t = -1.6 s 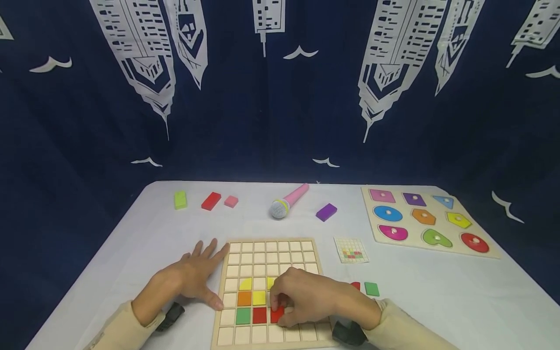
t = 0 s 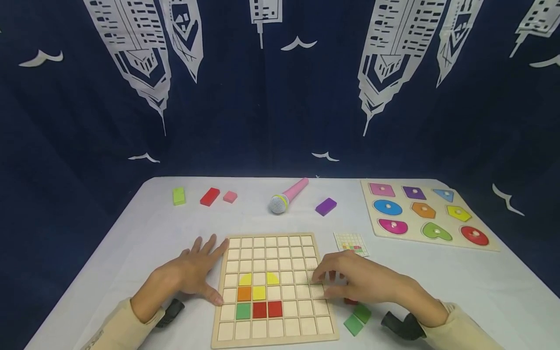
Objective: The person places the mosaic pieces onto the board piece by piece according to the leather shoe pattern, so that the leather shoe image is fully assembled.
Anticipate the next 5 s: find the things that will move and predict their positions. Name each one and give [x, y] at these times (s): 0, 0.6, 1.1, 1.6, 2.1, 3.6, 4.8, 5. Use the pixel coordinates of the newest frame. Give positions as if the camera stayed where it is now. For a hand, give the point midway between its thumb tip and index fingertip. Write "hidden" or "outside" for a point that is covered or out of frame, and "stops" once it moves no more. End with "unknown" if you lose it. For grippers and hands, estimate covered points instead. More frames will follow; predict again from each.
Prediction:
light green square tile: [362, 313] [362, 313] [362, 313] [350, 303] [309, 299] [290, 308] stops
green square tile: [353, 325] [353, 325] [353, 325] [353, 325] [353, 325] [349, 321] [312, 309] [305, 309]
right hand: [324, 291] [358, 304] [366, 316] [355, 307] [316, 305] [341, 325] [316, 313] [308, 313]

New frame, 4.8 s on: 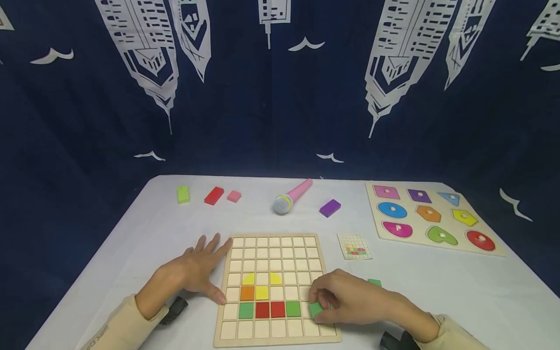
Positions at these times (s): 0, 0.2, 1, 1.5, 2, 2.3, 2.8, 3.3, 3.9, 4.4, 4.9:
green square tile: [374, 283] [374, 283] [374, 283] [374, 283] [375, 283] [367, 278] [324, 279] [284, 291] [274, 293] stops
right hand: [320, 315] [311, 314] [350, 297] [371, 290] [380, 287] [371, 282] [332, 283] [293, 296] [285, 299] [321, 293] [352, 291]

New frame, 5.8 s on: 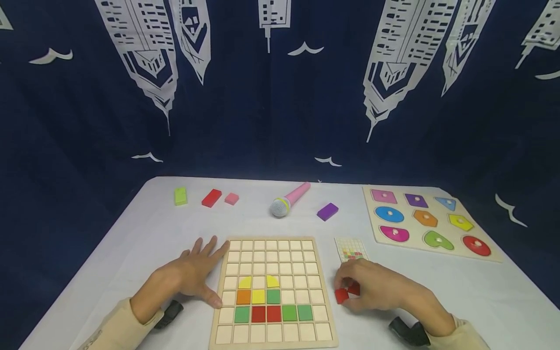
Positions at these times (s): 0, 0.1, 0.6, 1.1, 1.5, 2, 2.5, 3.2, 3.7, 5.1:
red square tile: [341, 295] [337, 291] [294, 290] [287, 295] stops
red quarter-circle tile: [354, 289] [354, 289] [354, 289] [354, 289] [354, 289] [354, 289] [354, 289] [353, 288] [319, 282] [302, 296]
right hand: [346, 297] [342, 294] [299, 293] [294, 299] [299, 310] [318, 297] [358, 295] [354, 292] [324, 281] [309, 294]

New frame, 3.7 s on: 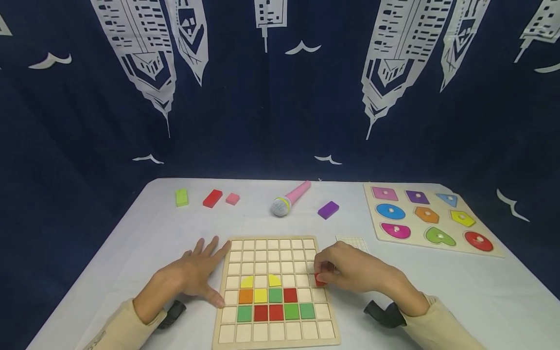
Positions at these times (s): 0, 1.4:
red quarter-circle tile: [320, 280] [304, 295]
right hand: [325, 280] [311, 292]

